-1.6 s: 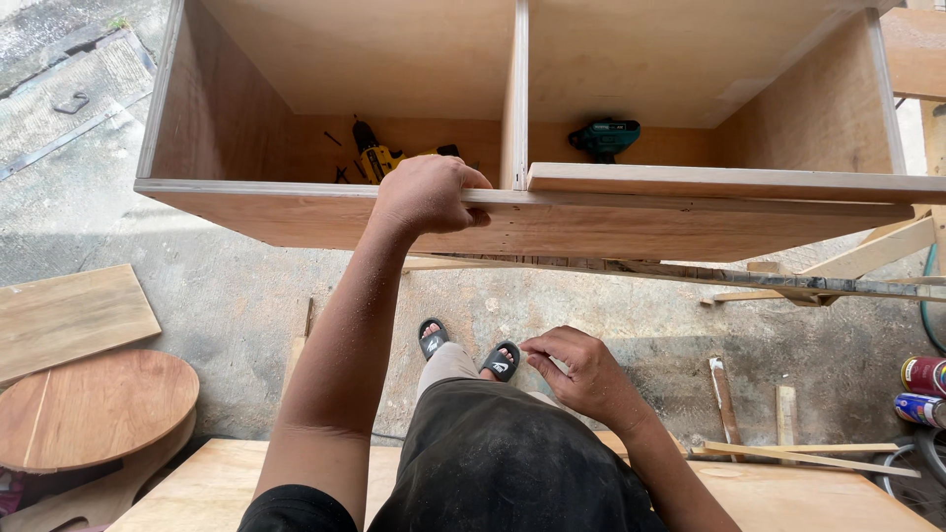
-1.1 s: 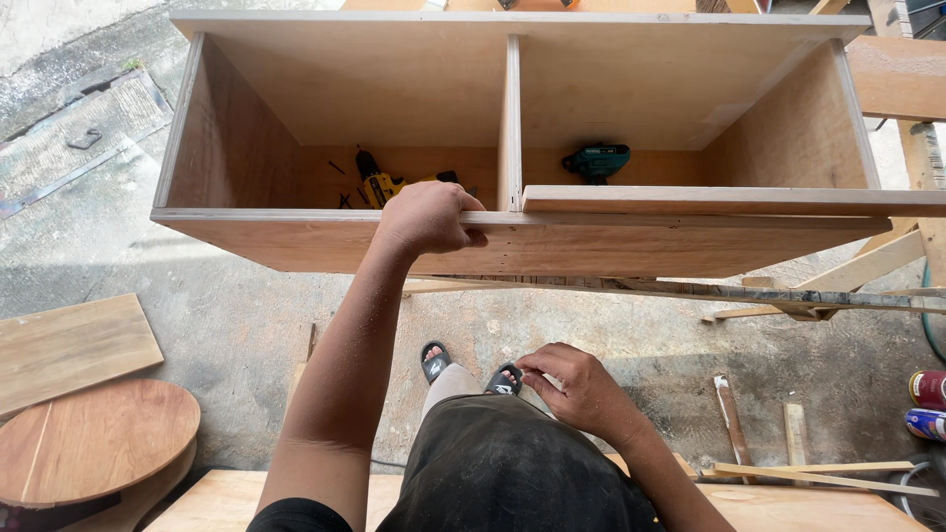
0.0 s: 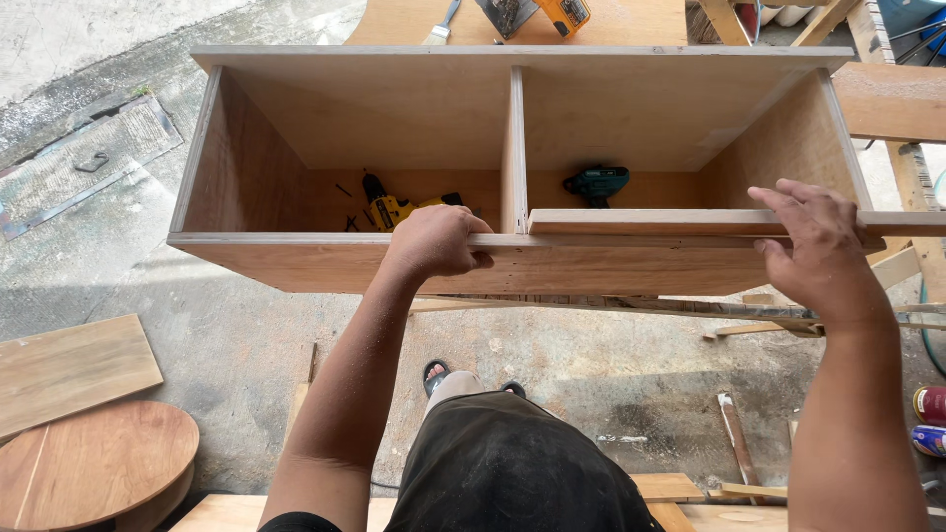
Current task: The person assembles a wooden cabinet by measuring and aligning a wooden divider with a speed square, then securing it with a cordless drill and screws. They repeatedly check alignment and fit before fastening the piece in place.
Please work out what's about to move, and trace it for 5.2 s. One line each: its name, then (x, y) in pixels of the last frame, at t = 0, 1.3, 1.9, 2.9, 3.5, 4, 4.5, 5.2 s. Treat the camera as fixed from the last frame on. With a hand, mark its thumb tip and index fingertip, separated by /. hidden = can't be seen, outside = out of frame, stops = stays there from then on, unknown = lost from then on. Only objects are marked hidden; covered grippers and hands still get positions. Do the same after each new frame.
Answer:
long wooden strip: (757, 223) (688, 207) (698, 218) (772, 59) (758, 58) (770, 54) (761, 59) (756, 69)
left hand: (484, 265)/(491, 249) (433, 209)/(425, 183) (445, 215)/(448, 204) (538, 59)/(549, 47) (515, 62)/(523, 56) (525, 70)/(526, 55) (513, 73)/(521, 58) (516, 73)/(517, 56)
right hand: (766, 246)/(754, 195) (672, 225)/(661, 187) (676, 238)/(665, 203) (800, 88)/(803, 57) (770, 80)/(770, 53) (771, 77)/(772, 52) (888, 67)/(896, 35) (850, 73)/(848, 57)

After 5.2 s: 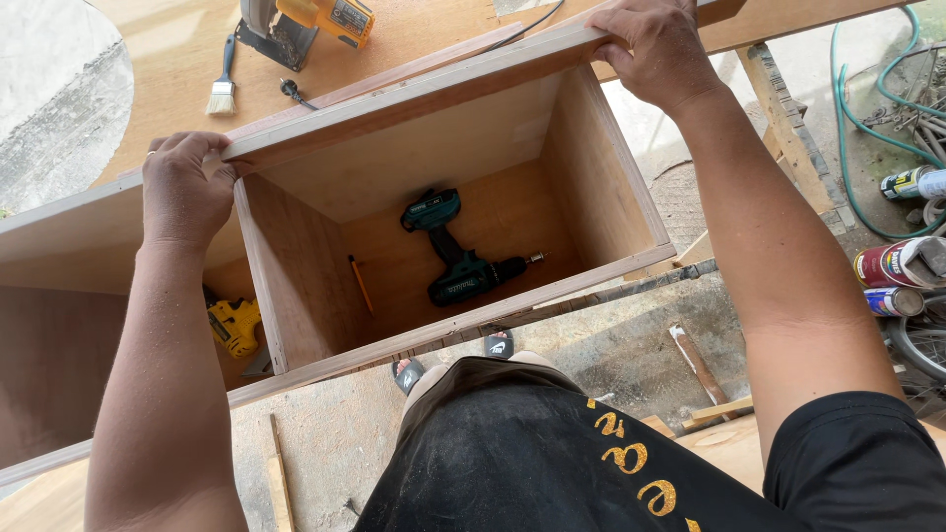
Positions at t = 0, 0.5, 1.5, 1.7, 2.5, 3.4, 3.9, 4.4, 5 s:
long wooden strip: (488, 80) (538, 170) (566, 268) (561, 269) (557, 274) (564, 262) (565, 265) (579, 266) (506, 292)
left hand: (240, 163)/(229, 146) (252, 262)/(252, 248) (280, 351)/(279, 339) (282, 352)/(276, 335) (277, 376)/(277, 358) (282, 373)/(280, 358) (281, 374)/(278, 356) (280, 377)/(281, 358) outside
right hand: (598, 45)/(588, 27) (661, 139)/(646, 119) (694, 246)/(678, 221) (693, 240)/(678, 213) (694, 233)/(676, 209) (677, 233)/(658, 214) (672, 239)/(654, 220) (626, 268)/(604, 224) (569, 275)/(555, 256)

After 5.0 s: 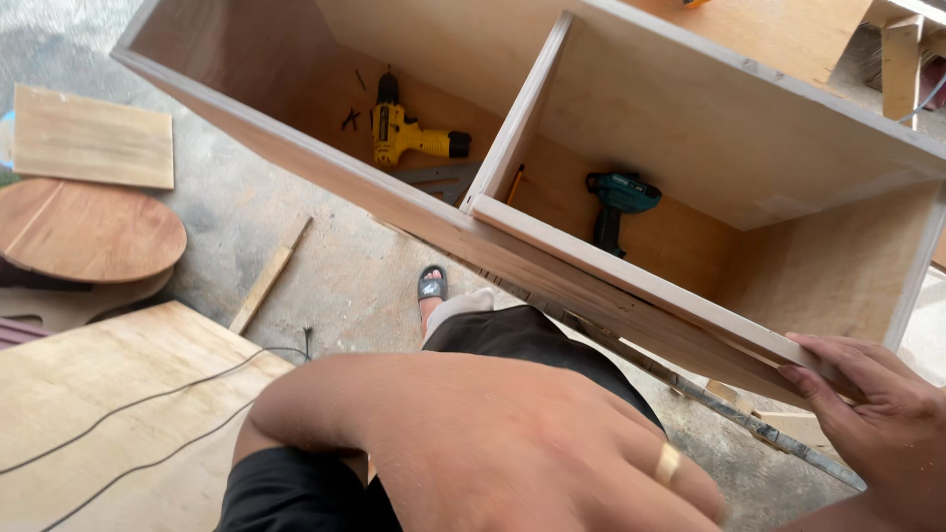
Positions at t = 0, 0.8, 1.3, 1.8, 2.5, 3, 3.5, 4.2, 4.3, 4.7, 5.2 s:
long wooden strip: (702, 318) (752, 341) (736, 342) (731, 298) (723, 221) (722, 233) stops
metal speed square: (443, 182) (443, 182) (443, 182) (443, 182) (443, 182) (443, 182) (451, 205) (408, 128) (408, 79) (427, 35) (446, 157)
left hand: outside (557, 235)/(573, 220) (426, 173)/(429, 173) (314, 121)/(307, 133) (367, 107)/(365, 98) (431, 150)/(434, 134) (435, 192)/(439, 179) (397, 131)/(400, 130) (379, 84)/(385, 85) (402, 29)/(406, 42) (442, 129)/(445, 140)
right hand: (794, 359)/(797, 334) (791, 370)/(795, 335) (823, 390)/(826, 357) unknown

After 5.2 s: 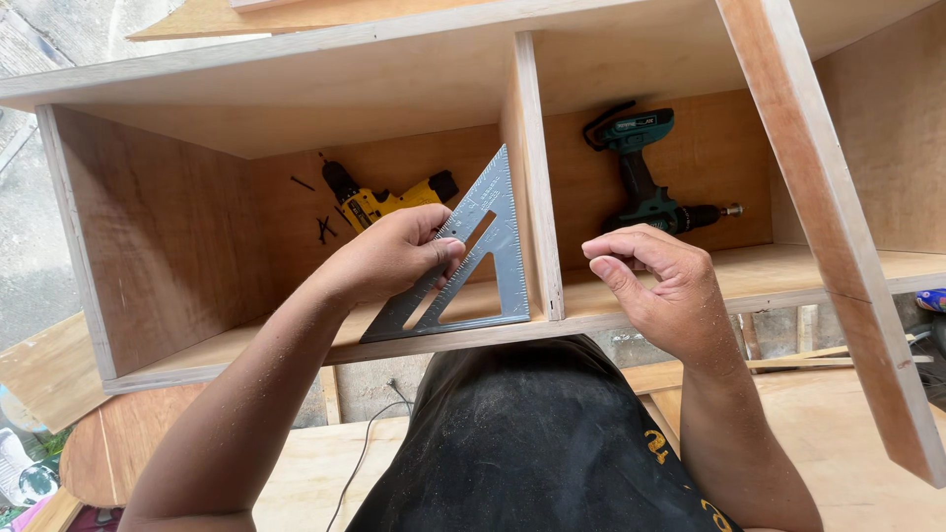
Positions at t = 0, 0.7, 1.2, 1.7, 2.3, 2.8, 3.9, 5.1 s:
left hand: (456, 245)/(463, 251) (466, 252)/(468, 252) (471, 248)/(473, 247) (473, 252)/(476, 245) stops
right hand: (596, 253)/(586, 249) (588, 252)/(575, 248) (587, 252)/(576, 247) (586, 252)/(576, 247) (584, 251)/(573, 246) (580, 252)/(569, 245) (580, 249)/(568, 244) (578, 250)/(560, 248)

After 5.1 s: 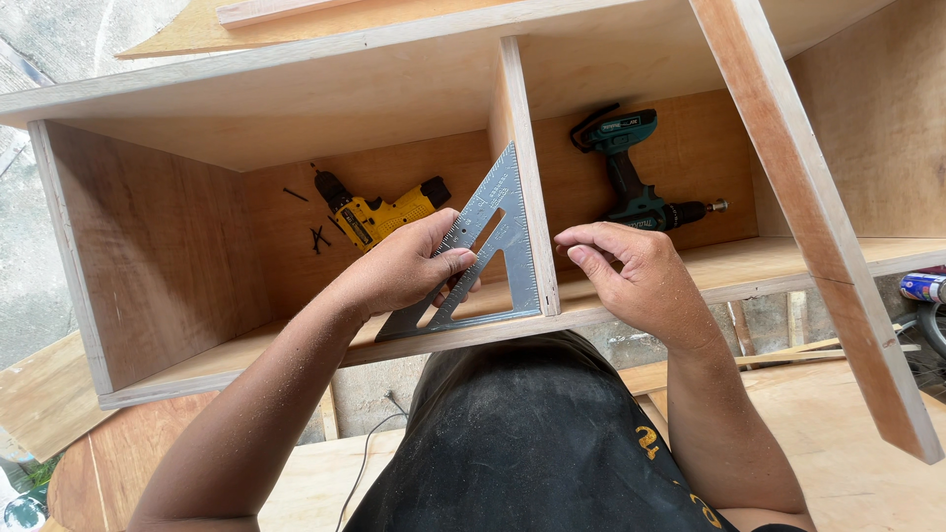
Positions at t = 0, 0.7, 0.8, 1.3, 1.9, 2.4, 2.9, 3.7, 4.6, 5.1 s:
right hand: (573, 244)/(555, 242) (588, 234)/(576, 230) (575, 257)/(578, 231) (550, 342)/(561, 266) (603, 265)/(618, 226) (581, 269)/(556, 265) (577, 269)/(560, 269) (559, 286)/(562, 251) (556, 294)/(548, 265) (559, 290)/(551, 260)

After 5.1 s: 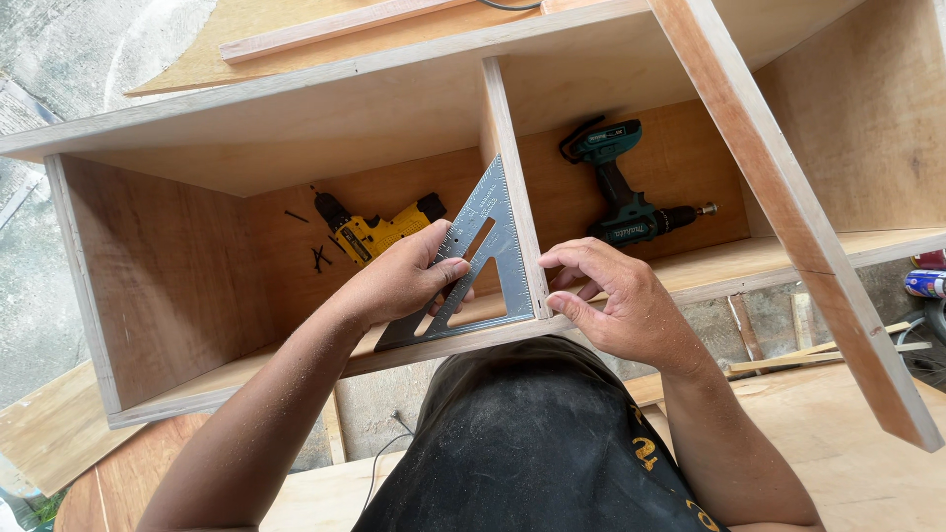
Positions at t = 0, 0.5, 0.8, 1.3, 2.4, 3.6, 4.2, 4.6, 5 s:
right hand: (548, 293)/(539, 265) (563, 280)/(544, 263) (564, 280)/(543, 263) (566, 284)/(544, 261) (566, 281)/(546, 261) (576, 269)/(549, 250) stops

